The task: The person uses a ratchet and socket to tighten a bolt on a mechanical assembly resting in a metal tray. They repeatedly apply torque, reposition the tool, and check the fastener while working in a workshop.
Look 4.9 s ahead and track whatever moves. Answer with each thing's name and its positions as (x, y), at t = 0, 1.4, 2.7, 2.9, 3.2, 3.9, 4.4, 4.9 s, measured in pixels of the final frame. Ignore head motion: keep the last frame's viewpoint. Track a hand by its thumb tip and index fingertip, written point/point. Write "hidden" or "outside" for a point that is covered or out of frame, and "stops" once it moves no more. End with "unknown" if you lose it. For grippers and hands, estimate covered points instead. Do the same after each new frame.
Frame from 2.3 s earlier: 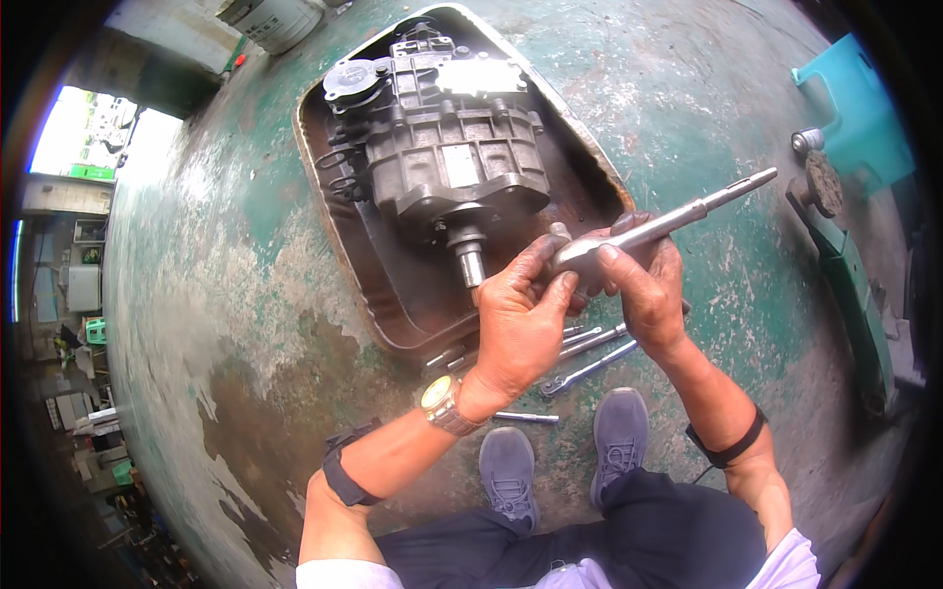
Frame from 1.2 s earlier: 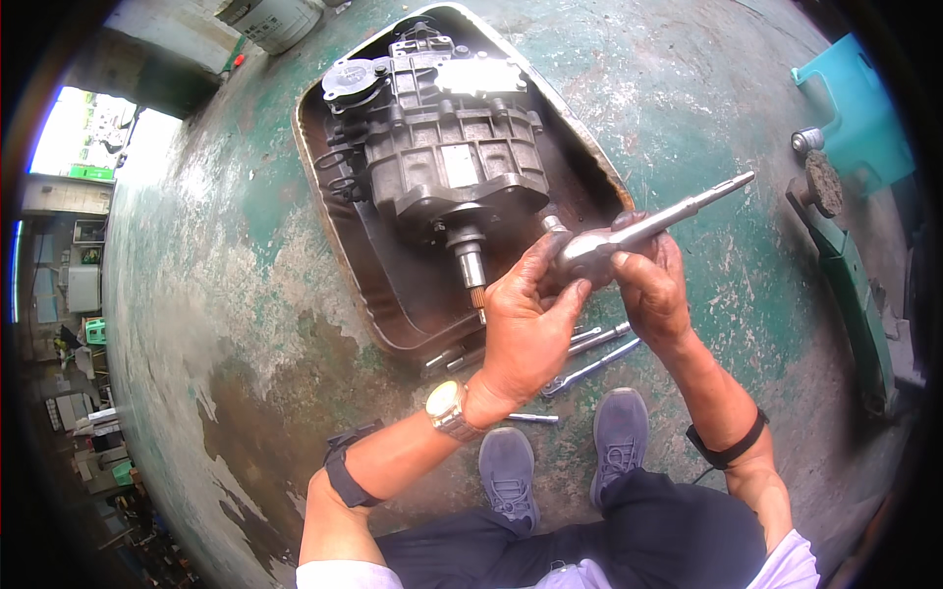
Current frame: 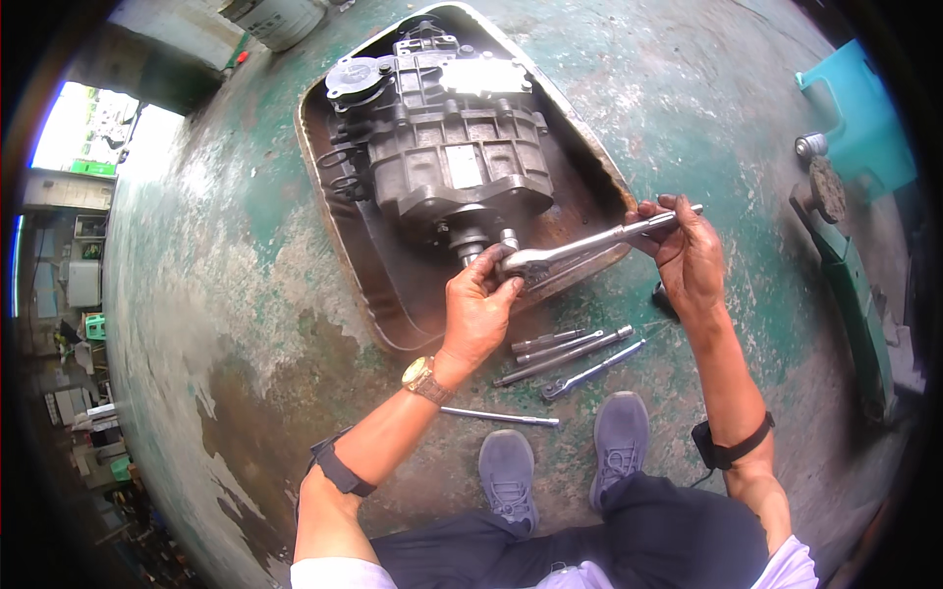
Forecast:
long chrome ratchet wrench with socket: (597, 241) (542, 218) (534, 221) (584, 218) (581, 230) (577, 212) (577, 214) (576, 221)
left hand: (519, 281)/(515, 251) (515, 264)/(501, 247) (513, 263)/(501, 249) (513, 264)/(501, 245) (509, 267)/(502, 242) (496, 266)/(488, 234) stops
right hand: (687, 199)/(660, 199) (561, 181)/(548, 177) (562, 188)/(555, 171) (654, 162)/(648, 160) (658, 189)/(654, 187) (636, 172)/(629, 164) (625, 181)/(624, 171) (618, 193)/(611, 188)

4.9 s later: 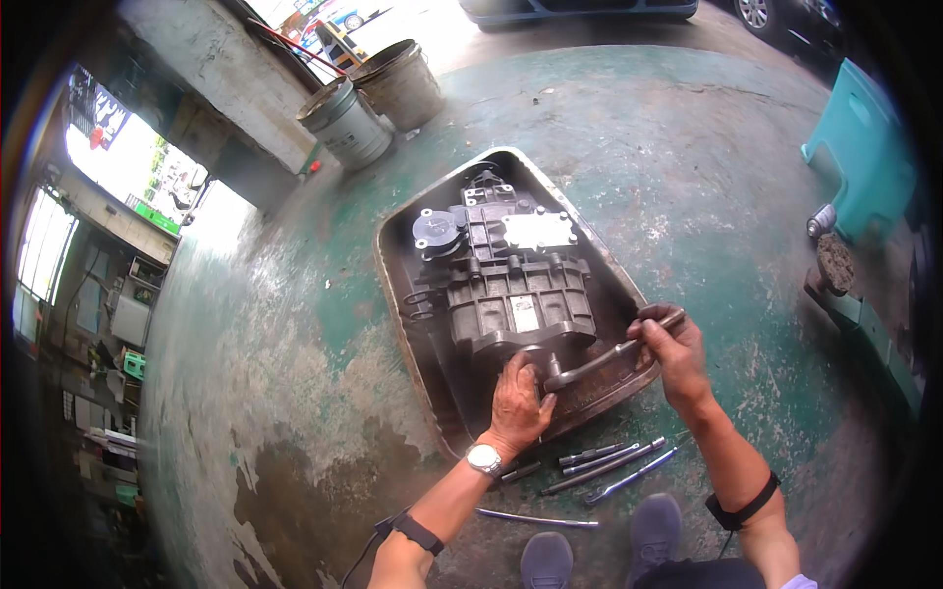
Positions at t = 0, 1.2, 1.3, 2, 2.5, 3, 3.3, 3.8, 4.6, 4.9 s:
long chrome ratchet wrench with socket: (611, 355) (621, 359) (619, 352) (617, 364) (507, 388) (618, 360) (551, 368) (615, 351) (537, 361) (620, 355)
right hand: (644, 329)/(639, 325) (666, 324)/(663, 324) (652, 323)/(648, 320) (666, 330)/(660, 329) (498, 406)/(509, 391) (656, 325)/(653, 326) (547, 375)/(550, 364) (636, 327)/(632, 320) (530, 370)/(535, 360) (658, 321)/(654, 321)

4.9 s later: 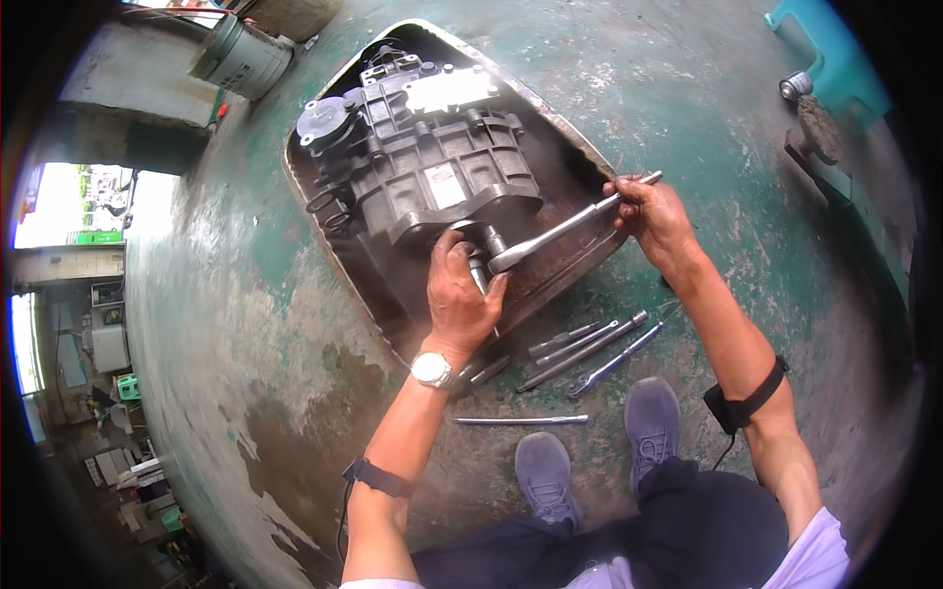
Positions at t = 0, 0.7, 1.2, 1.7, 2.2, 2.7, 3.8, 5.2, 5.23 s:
long chrome ratchet wrench with socket: (576, 219) (440, 251) (572, 225) (588, 234) (591, 225) (558, 220) (574, 224) (586, 219) (588, 217)
left hand: (497, 272)/(470, 245) (487, 255)/(465, 239) (497, 273)/(479, 245) (506, 277)/(509, 254) (510, 281)/(505, 255) (502, 280)/(494, 257) (507, 276)/(490, 259) (517, 268)/(495, 250) (517, 268)/(496, 250)
right hand: (618, 174)/(612, 175) (445, 264)/(447, 248) (628, 176)/(616, 186) (643, 182)/(626, 197) (648, 166)/(631, 187) (580, 158)/(571, 188) (635, 178)/(637, 177) (664, 169)/(661, 168) (667, 162)/(663, 161)

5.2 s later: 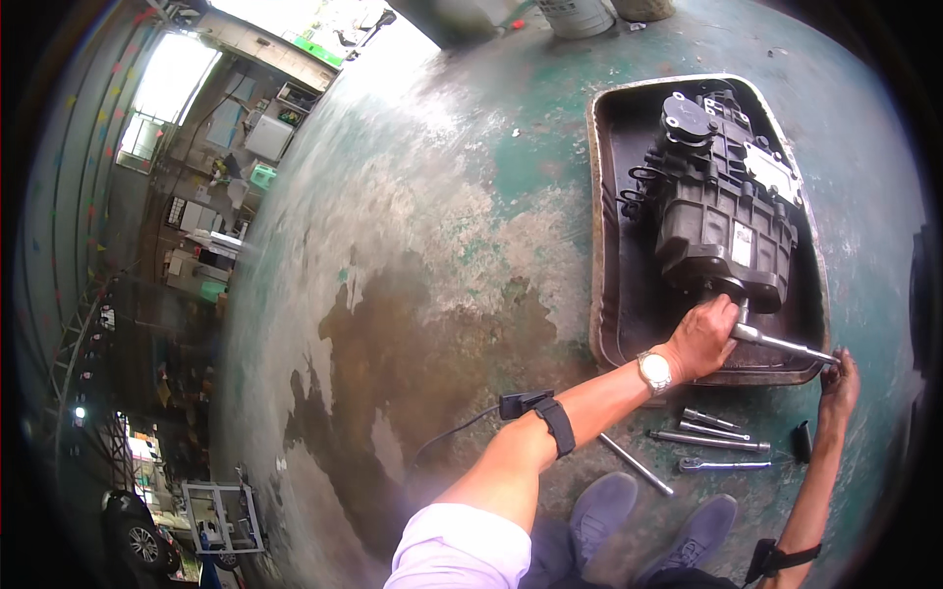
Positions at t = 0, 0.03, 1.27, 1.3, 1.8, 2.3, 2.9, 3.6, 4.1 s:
long chrome ratchet wrench with socket: (785, 345) (789, 345) (793, 327) (786, 323) (799, 339) (782, 323) (790, 342) (722, 307) (781, 341)
right hand: (845, 351)/(843, 349) (851, 348)/(849, 345) (849, 313)/(847, 302) (826, 313)/(825, 300) (842, 329)/(839, 318) (813, 320)/(810, 307) (835, 339)/(829, 330) (701, 305)/(717, 297) (827, 336)/(824, 334)

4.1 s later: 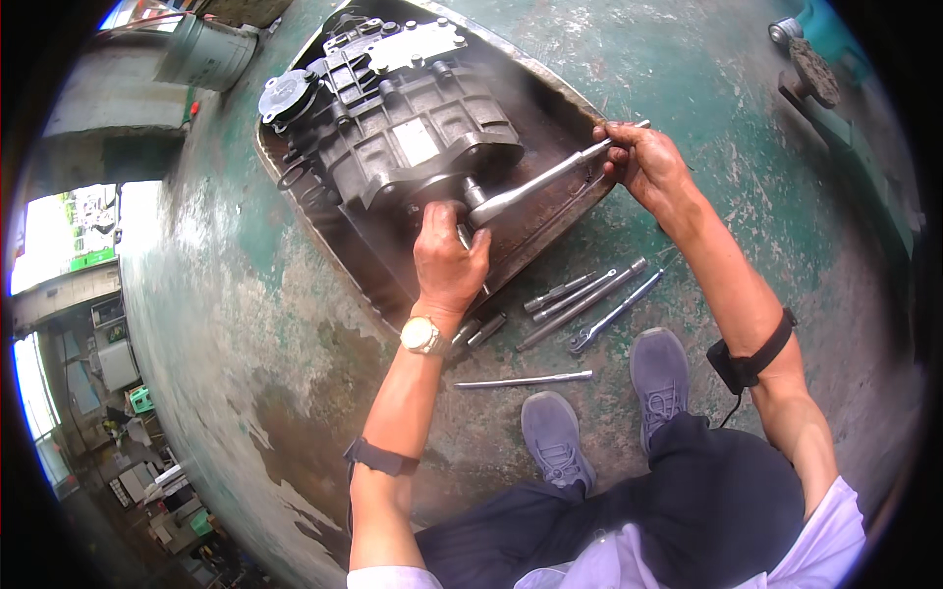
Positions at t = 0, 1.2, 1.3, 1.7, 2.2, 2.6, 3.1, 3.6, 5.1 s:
long chrome ratchet wrench with socket: (557, 171) (518, 166) (525, 163) (551, 154) (572, 151) (582, 181) (494, 245) (488, 233) (429, 231)
left hand: (479, 228)/(465, 212) (480, 228)/(466, 211) (480, 227)/(465, 211) (493, 229)/(472, 197) (504, 216)/(505, 195) (491, 256)/(487, 225) (440, 280)/(433, 252) (442, 269)/(431, 246) (453, 255)/(437, 239)
right hand: (605, 121)/(601, 122) (514, 131)/(505, 116) (525, 127)/(514, 106) (563, 120)/(552, 107) (579, 97)/(572, 97) (607, 127)/(592, 126) (508, 240)/(490, 235) (492, 223)/(480, 223) (385, 234)/(392, 228)

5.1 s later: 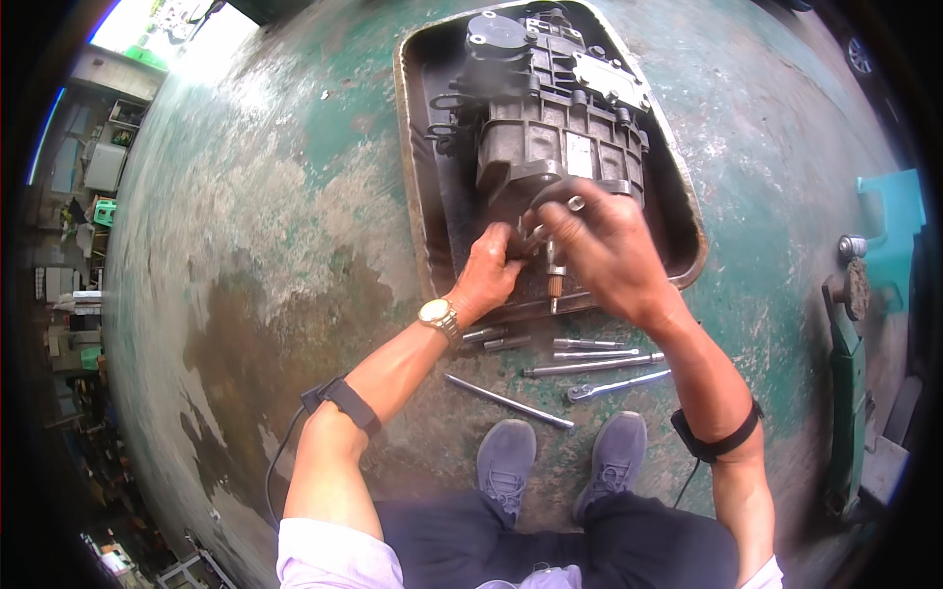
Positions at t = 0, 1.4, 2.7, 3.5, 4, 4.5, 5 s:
long chrome ratchet wrench with socket: (539, 231) (603, 238) (528, 224) (553, 221) (552, 227) (604, 238) (559, 217)
left hand: (521, 262)/(518, 240) (527, 259)/(524, 232) (537, 262)/(540, 230) (532, 258)/(529, 228) stops
right hand: (553, 212)/(549, 211) (662, 213)/(654, 209) (511, 222)/(507, 212) (553, 204)/(548, 196) (554, 210)/(547, 207) (665, 214)/(652, 215) (562, 196)/(557, 202)

